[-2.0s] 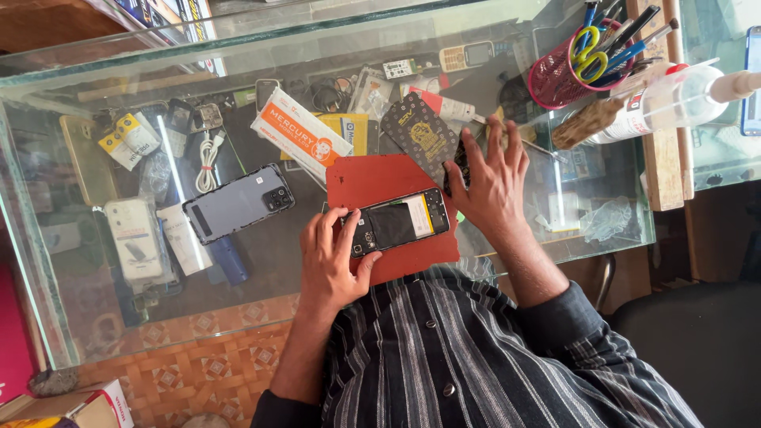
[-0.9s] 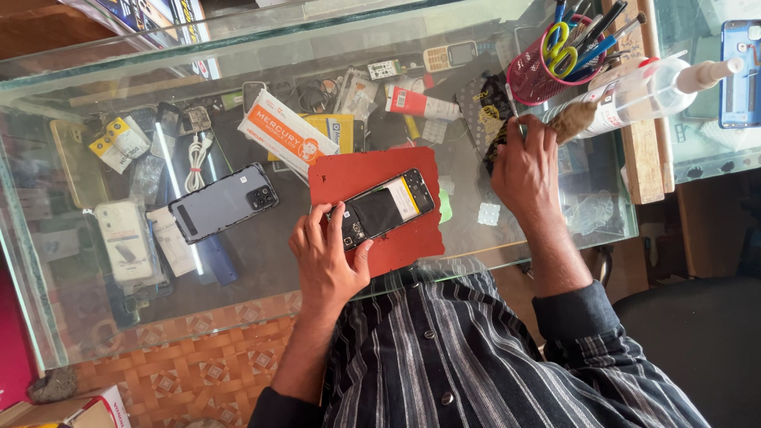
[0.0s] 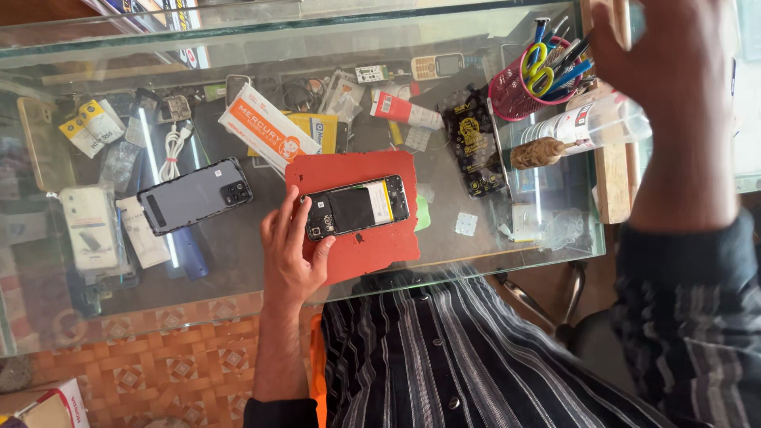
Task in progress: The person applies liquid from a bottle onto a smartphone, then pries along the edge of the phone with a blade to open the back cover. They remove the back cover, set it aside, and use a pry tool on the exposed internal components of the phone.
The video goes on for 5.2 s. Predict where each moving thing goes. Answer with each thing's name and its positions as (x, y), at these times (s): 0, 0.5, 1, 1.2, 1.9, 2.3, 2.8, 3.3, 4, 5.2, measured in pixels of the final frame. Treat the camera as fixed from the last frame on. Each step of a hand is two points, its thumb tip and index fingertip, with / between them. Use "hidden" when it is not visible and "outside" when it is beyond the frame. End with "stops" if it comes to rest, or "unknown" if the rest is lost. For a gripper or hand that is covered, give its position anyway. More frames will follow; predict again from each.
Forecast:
opened black smartphone: (356, 207) (360, 209) (364, 211) (373, 209) (406, 199) (409, 200) (411, 200) (413, 200) (408, 198) (398, 197)
gray phone back cover: (195, 196) (195, 196) (195, 196) (195, 196) (195, 196) (195, 196) (195, 196) (195, 196) (243, 216) (258, 222)
blue precision screwdriver: hidden hidden hidden (414, 248) (411, 224) (409, 225) (402, 234) (399, 233) (390, 229) (383, 232)
left hand: (333, 237)/(308, 200) (335, 243)/(304, 191) (334, 243)/(311, 195) (341, 243)/(318, 194) (374, 238)/(344, 180) (375, 238)/(347, 180) (377, 237)/(349, 180) (377, 236)/(351, 180) (304, 240)/(296, 214) (375, 243)/(366, 224)

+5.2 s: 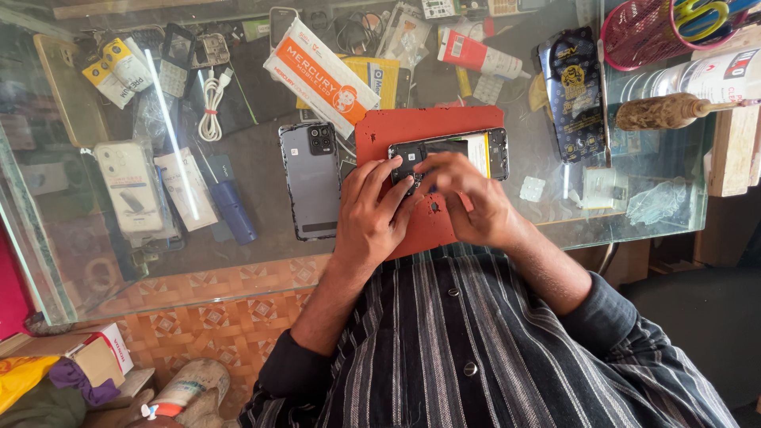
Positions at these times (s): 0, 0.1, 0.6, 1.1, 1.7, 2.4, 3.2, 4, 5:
opened black smartphone: (448, 152) (449, 149) (448, 154) (445, 156) (445, 154) (453, 160) (453, 160) (474, 148) (445, 150)
blue precision screwdriver: (428, 188) (429, 190) (445, 180) (479, 155) (490, 140) (460, 128) (435, 138) (421, 150) (417, 140)
left hand: (414, 198)/(407, 179) (414, 198)/(407, 179) (416, 196)/(408, 177) (420, 197)/(417, 188) (416, 189)/(408, 182) (314, 183)/(305, 168) (325, 177)/(319, 167) (423, 194)/(406, 171) (421, 194)/(406, 167)
right hand: (439, 193)/(439, 180) (433, 202)/(438, 184) (435, 187)/(443, 161) (469, 170)/(509, 123) (474, 159)/(527, 112) (446, 145)/(484, 120) (427, 153)/(457, 128) (412, 165)/(412, 156) (407, 149)/(420, 116)

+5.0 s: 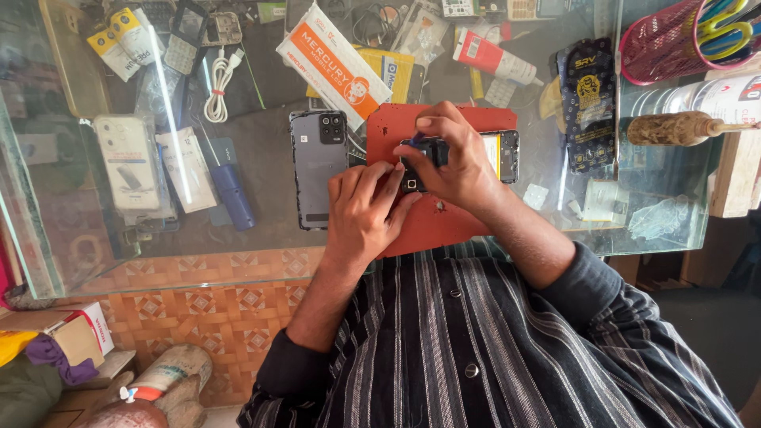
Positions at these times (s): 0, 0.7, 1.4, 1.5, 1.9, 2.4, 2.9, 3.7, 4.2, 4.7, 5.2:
opened black smartphone: (440, 155) (445, 154) (452, 164) (452, 164) (452, 164) (452, 164) (481, 154) (472, 150) (429, 166) (451, 162) (447, 153)
blue precision screwdriver: (414, 141) (418, 137) (425, 148) (424, 152) (410, 160) (415, 161) (420, 162) (415, 168) (454, 133) (489, 129) (448, 161)
left hand: (414, 196)/(400, 167) (414, 194)/(400, 165) (408, 195)/(378, 147) (410, 193)/(379, 148) (410, 189)/(379, 147) (353, 201)/(342, 164) (382, 197)/(389, 187) (383, 197)/(391, 184) (400, 171)/(399, 162) (398, 157)/(392, 156) (388, 171)/(381, 168)
right hand: (403, 150)/(418, 119) (413, 148)/(425, 115) (418, 167)/(444, 129) (418, 168)/(438, 138) (406, 167)/(414, 156) (418, 176)/(416, 171) (403, 170)/(417, 142) (407, 176)/(420, 149) (447, 151)/(475, 115) (476, 146)/(518, 106) (439, 179)/(477, 141)

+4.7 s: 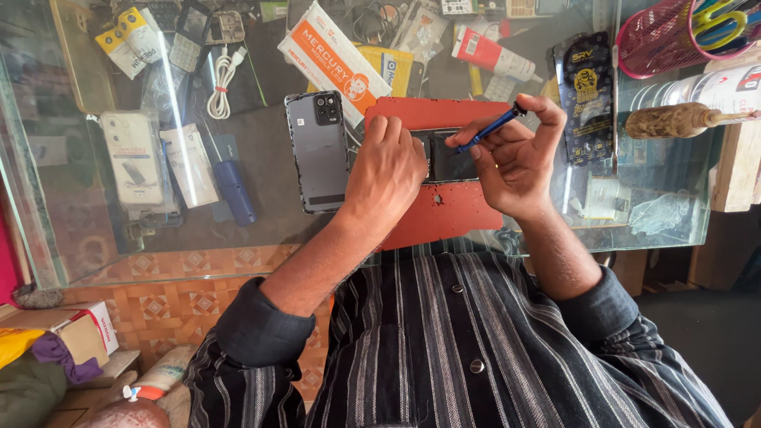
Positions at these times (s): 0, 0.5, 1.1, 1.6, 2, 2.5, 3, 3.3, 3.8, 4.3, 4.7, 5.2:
opened black smartphone: (452, 160) (448, 151) (453, 148) (457, 149) (454, 152) (459, 150) (460, 150) (450, 143) (441, 158) stops
blue precision screwdriver: (490, 127) (449, 160) (424, 172) (405, 184) (406, 183) (408, 181) (404, 180) (435, 165) (469, 127) (460, 128) (428, 121) (410, 141)
left hand: (399, 157)/(393, 156) (389, 170)/(382, 167) (402, 195)/(393, 180) (395, 200)/(393, 185) (397, 199)/(396, 181) (397, 199)/(393, 187) (399, 198)/(393, 185) (396, 192)/(391, 183) (397, 185)/(390, 182) (362, 181)/(355, 178) (355, 177)/(343, 157) (420, 199)/(384, 155)
right hand: (477, 145)/(520, 104) (440, 178)/(478, 139) (417, 187)/(442, 165) (401, 188)/(410, 175) (410, 198)/(405, 191) (397, 191)/(404, 167) (407, 192)/(416, 170) (433, 174)/(451, 152) (458, 145)/(500, 102) (448, 146)/(490, 102) (417, 139)/(448, 105) (413, 153)/(425, 135)

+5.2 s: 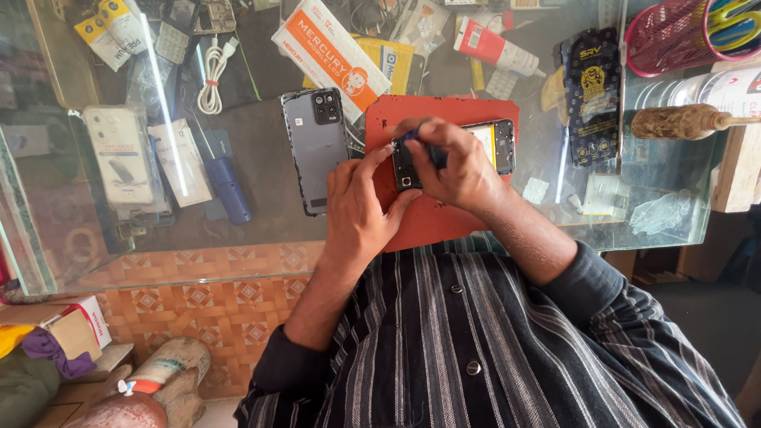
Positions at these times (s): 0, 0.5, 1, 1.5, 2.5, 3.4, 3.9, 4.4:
opened black smartphone: (438, 156) (472, 142) (489, 134) (472, 131) (422, 134) (438, 137) stops
blue precision screwdriver: (408, 136) (397, 141) (408, 121) (400, 116) (411, 94) (523, 112) (533, 116) (489, 136)
left hand: (417, 194)/(382, 150) (412, 191)/(374, 155) (417, 180)/(380, 142) (409, 172)/(373, 134) (409, 165)/(373, 123) (389, 125)/(379, 110) (321, 156)/(312, 152) (400, 174)/(394, 170)
right hand: (411, 147)/(424, 130) (410, 157)/(410, 151) (400, 125)/(406, 110) (396, 123)/(406, 96) (401, 112)/(416, 69) (502, 117)/(561, 77) (512, 123)/(572, 82) (475, 151)/(527, 110)

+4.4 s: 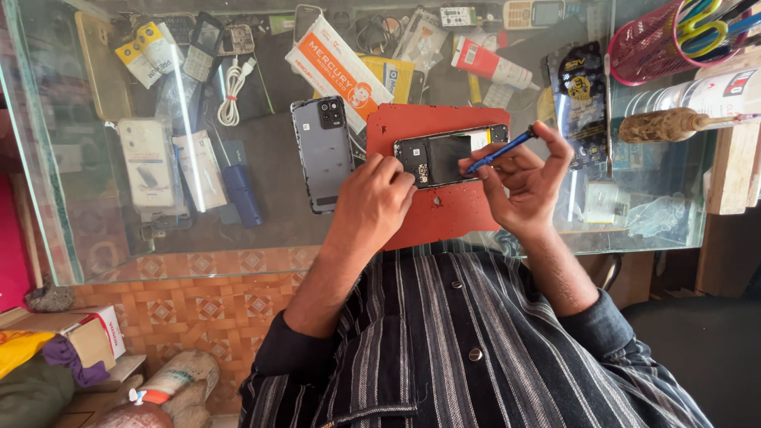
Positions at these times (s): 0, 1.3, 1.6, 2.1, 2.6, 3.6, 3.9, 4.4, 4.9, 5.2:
opened black smartphone: (449, 157) (449, 162) (442, 165) (444, 167) (440, 168) (473, 192) (482, 194) (482, 187) (454, 181) (450, 184)
blue precision screwdriver: (501, 151) (519, 132) (519, 131) (530, 139) (525, 131) (545, 138) (564, 141) (587, 147) (520, 206) (508, 212)
left hand: (412, 189)/(405, 185) (408, 152)/(406, 146) (385, 156)/(373, 128) (427, 209)/(386, 140) (397, 190)/(361, 128) (423, 233)/(420, 204) (421, 239)/(419, 212) (398, 217)/(401, 201) (378, 191)/(395, 171) (389, 191)/(386, 179)
right hand: (487, 166)/(538, 125) (501, 137)/(494, 140) (506, 137)/(496, 146) (520, 139)/(500, 142) (506, 141)/(497, 139) (528, 156)/(519, 147) (543, 158)/(536, 148) (555, 167)/(555, 155) (525, 189)/(523, 189) (517, 206)/(507, 193)

